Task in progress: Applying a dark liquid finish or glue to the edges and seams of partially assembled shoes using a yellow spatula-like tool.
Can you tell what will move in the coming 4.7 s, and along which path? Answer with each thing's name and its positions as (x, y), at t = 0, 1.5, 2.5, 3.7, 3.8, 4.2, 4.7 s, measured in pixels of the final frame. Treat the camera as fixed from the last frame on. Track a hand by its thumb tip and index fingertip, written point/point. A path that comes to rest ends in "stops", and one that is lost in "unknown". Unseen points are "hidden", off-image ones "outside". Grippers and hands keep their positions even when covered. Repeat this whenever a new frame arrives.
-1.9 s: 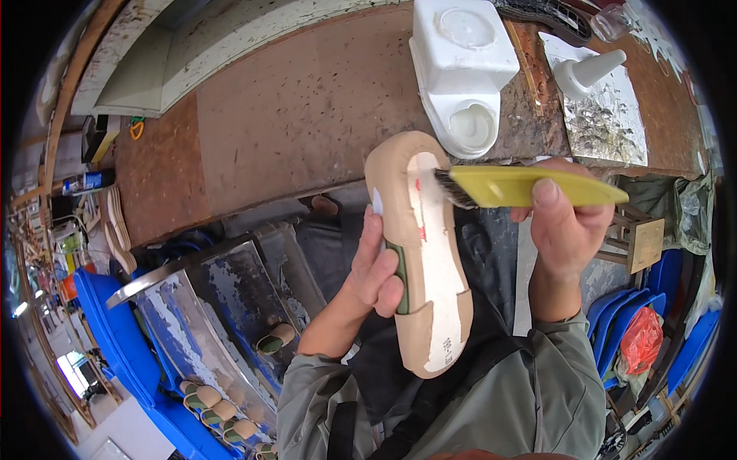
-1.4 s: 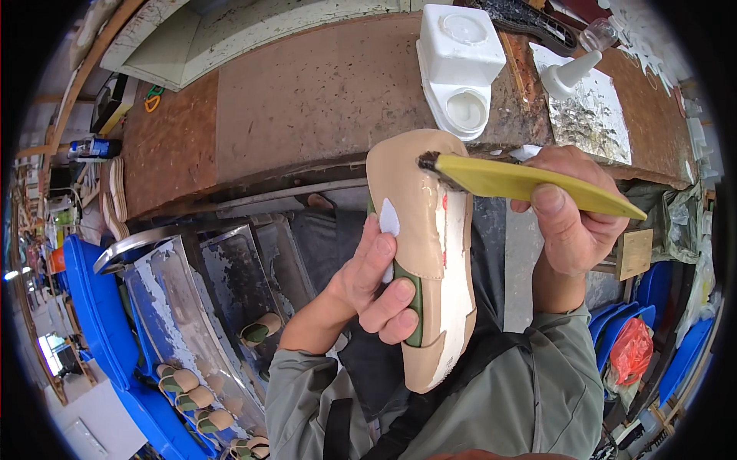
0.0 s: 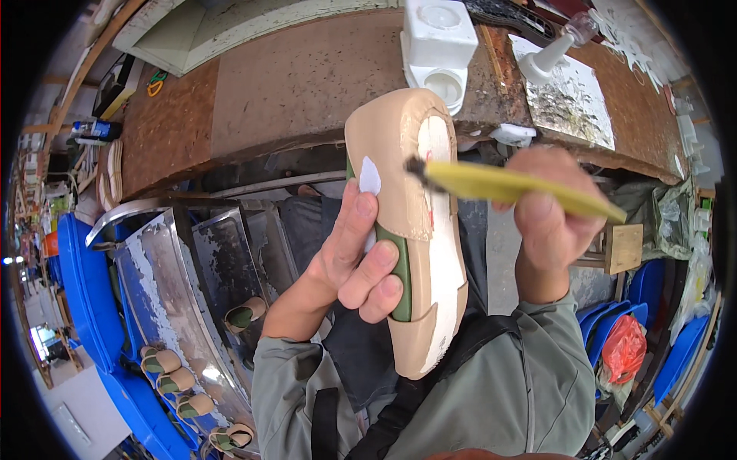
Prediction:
yellow-handled glue brush: (512, 187) (521, 237) (538, 265) (510, 228) (510, 132) (502, 107) (466, 100)
beige sandal on green last: (407, 230) (388, 225) (389, 219) (386, 239) (391, 234) (367, 177) (365, 154)
left hand: (415, 239)/(403, 276) (395, 229)/(400, 265) (395, 230)/(397, 269) (383, 212)/(348, 294) (379, 215)/(336, 276) (353, 154)/(309, 131) (328, 138)/(333, 114)
right hand: (526, 207)/(518, 186) (538, 259)/(531, 229) (527, 282)/(543, 257) (518, 229)/(511, 205) (516, 158)/(504, 138) (498, 113)/(493, 114) (456, 100)/(456, 97)

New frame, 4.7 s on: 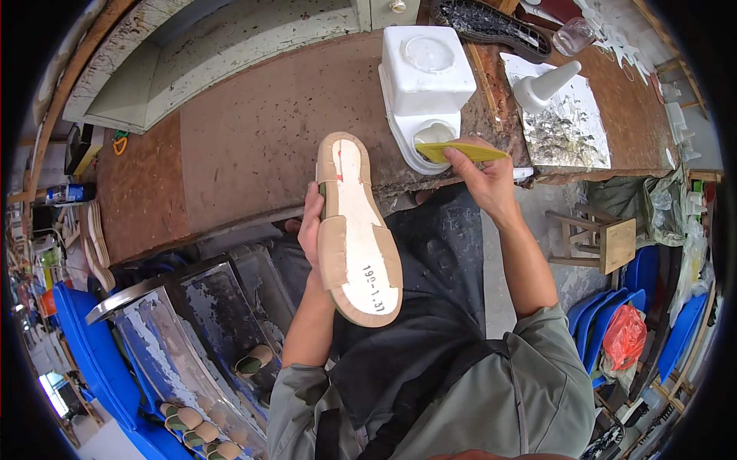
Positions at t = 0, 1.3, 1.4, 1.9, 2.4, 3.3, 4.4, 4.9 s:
yellow-handled glue brush: (461, 152) (469, 391) (469, 409) (479, 405) (495, 415) (518, 400) (551, 348) (541, 324)
beige sandal on green last: (356, 230) (360, 319) (360, 322) (385, 325) (408, 331) (431, 337) (452, 333) (442, 314)
left hand: (314, 217)/(315, 185) (364, 305)/(335, 321) (364, 304)/(334, 323) (383, 290)/(337, 309) (409, 311)/(360, 291) (458, 382)/(440, 293) (451, 393)/(470, 345) (449, 357)/(434, 272)
right hand: (451, 153)/(449, 148) (462, 399)/(465, 380) (467, 415)/(468, 402) (473, 412)/(479, 396) (501, 427)/(502, 405) (520, 417)/(524, 393) (559, 364)/(562, 333) (557, 335)/(547, 316)

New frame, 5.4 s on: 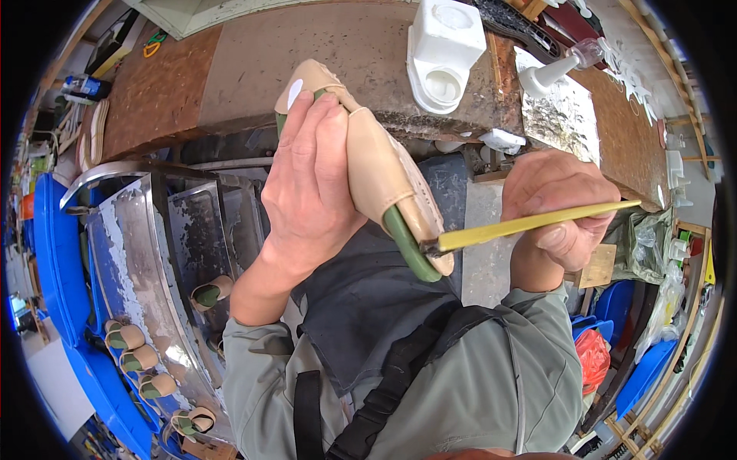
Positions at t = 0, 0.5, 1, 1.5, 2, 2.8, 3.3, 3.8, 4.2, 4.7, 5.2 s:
yellow-handled glue brush: (530, 223) (519, 207) (468, 156) (497, 303) (529, 189) (525, 108) (466, 97) (478, 107) (474, 71) (486, 124) (511, 134)
beige sandal on green last: (368, 167) (338, 177) (344, 193) (343, 189) (378, 198) (356, 163) (309, 156) (349, 138) (384, 148) (383, 170) (386, 172)
left hand: (364, 145)/(342, 106) (327, 146)/(304, 130) (351, 167)/(310, 169) (344, 170)/(319, 165) (408, 218)/(382, 146) (359, 220)/(356, 133) (257, 138)/(304, 121) (331, 134)/(351, 117) (371, 184)/(383, 121) (377, 218)/(388, 130) (378, 199)/(393, 128)
right hand: (539, 254)/(536, 212) (514, 235)/(519, 204) (485, 156)/(468, 132) (511, 312)/(503, 281) (533, 234)/(520, 214) (533, 105)/(521, 103) (460, 95)/(459, 93) (473, 99)/(470, 102) (472, 75)/(471, 65) (483, 140)/(488, 111) (519, 155)/(515, 137)

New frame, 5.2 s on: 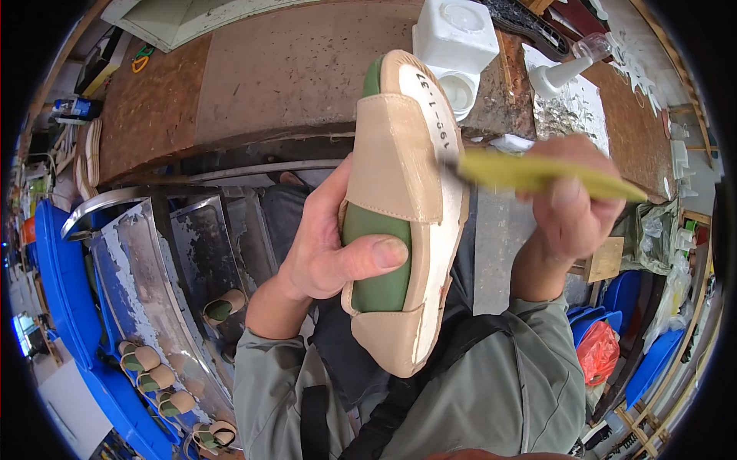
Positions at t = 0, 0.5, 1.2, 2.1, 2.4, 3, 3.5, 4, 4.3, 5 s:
yellow-handled glue brush: (539, 174) (520, 215) (513, 297) (508, 272) (500, 313) (533, 255) (554, 241) (548, 252) (546, 258) (502, 309)
beige sandal on green last: (405, 215) (401, 222) (384, 224) (371, 211) (358, 216) (385, 242) (390, 236) (393, 238) (387, 238) (364, 222)
left hand: (401, 254)/(408, 158) (396, 219)/(402, 148) (389, 226)/(381, 144) (349, 212)/(347, 134) (320, 200)/(336, 136) (394, 284)/(375, 169) (398, 292)/(378, 171) (402, 282)/(385, 169) (393, 271)/(381, 167) (313, 189)/(346, 139)
right hand: (546, 197)/(543, 176) (519, 238)/(524, 201) (516, 314)/(525, 283) (512, 295)/(512, 267) (500, 327)/(505, 299) (529, 282)/(540, 241) (557, 240)/(557, 220) (549, 274)/(553, 237) (541, 283)/(543, 243) (494, 325)/(498, 296)

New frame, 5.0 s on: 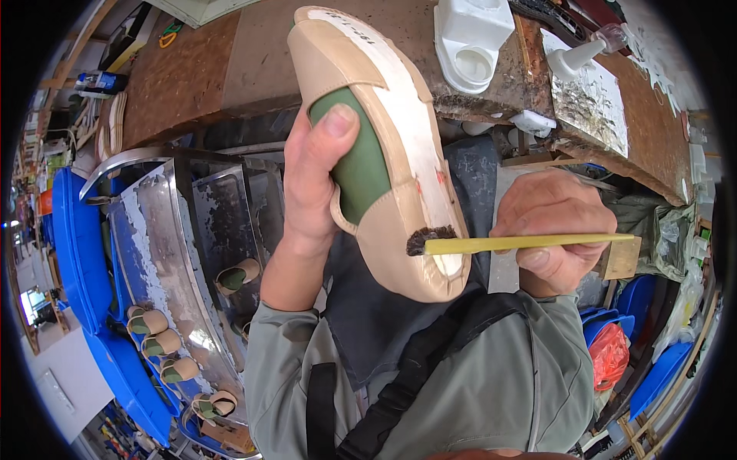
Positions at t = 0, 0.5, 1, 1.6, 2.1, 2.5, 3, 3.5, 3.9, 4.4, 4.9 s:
yellow-handled glue brush: (521, 243) (510, 279) (500, 276) (520, 220) (528, 278) (550, 209) hidden hidden hidden hidden hidden
beige sandal on green last: (383, 155) (397, 182) (407, 210) (404, 213) (335, 155) (308, 84) hidden hidden hidden hidden hidden
left hand: (336, 112)/(369, 83) (353, 115)/(401, 112) (395, 150)/(436, 152) (373, 142)/(427, 140) (242, 132)/(290, 87) (230, 71)/(259, 40) unknown
right hand: (512, 261)/(516, 229) (511, 296)/(511, 264) (502, 297)/(493, 260) (516, 273)/(507, 242) (528, 343)/(519, 301) (549, 265)/(547, 238) unknown

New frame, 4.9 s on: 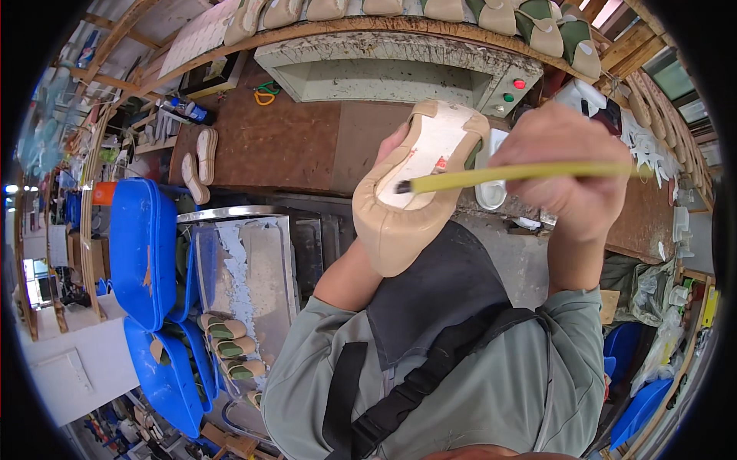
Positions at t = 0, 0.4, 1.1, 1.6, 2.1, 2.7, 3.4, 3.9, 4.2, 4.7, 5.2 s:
yellow-handled glue brush: (512, 175) (552, 176) (461, 238) (457, 238) (476, 246) (486, 232) (509, 204) (506, 204) (513, 219) (510, 243) (507, 274)
beige sandal on green last: (417, 184) (404, 208) (328, 242) (306, 252) stops
beige sandal on green last: (324, 303) (324, 303) (324, 303) (324, 303) (340, 306) (445, 301) (465, 231) (477, 219) (481, 223) (478, 256) (480, 279)
left hand: (411, 148)/(447, 136) (366, 174)/(411, 167) unknown
right hand: (545, 213)/(523, 173) (573, 189)/(552, 168) (465, 238)/(459, 230) (459, 238)/(453, 232) (476, 252)/(470, 241) (494, 239)/(475, 230) (506, 203)/(506, 200) (502, 203)/(501, 201) (510, 216)/(509, 213) (509, 243)/(511, 235) (504, 278)/(509, 269)

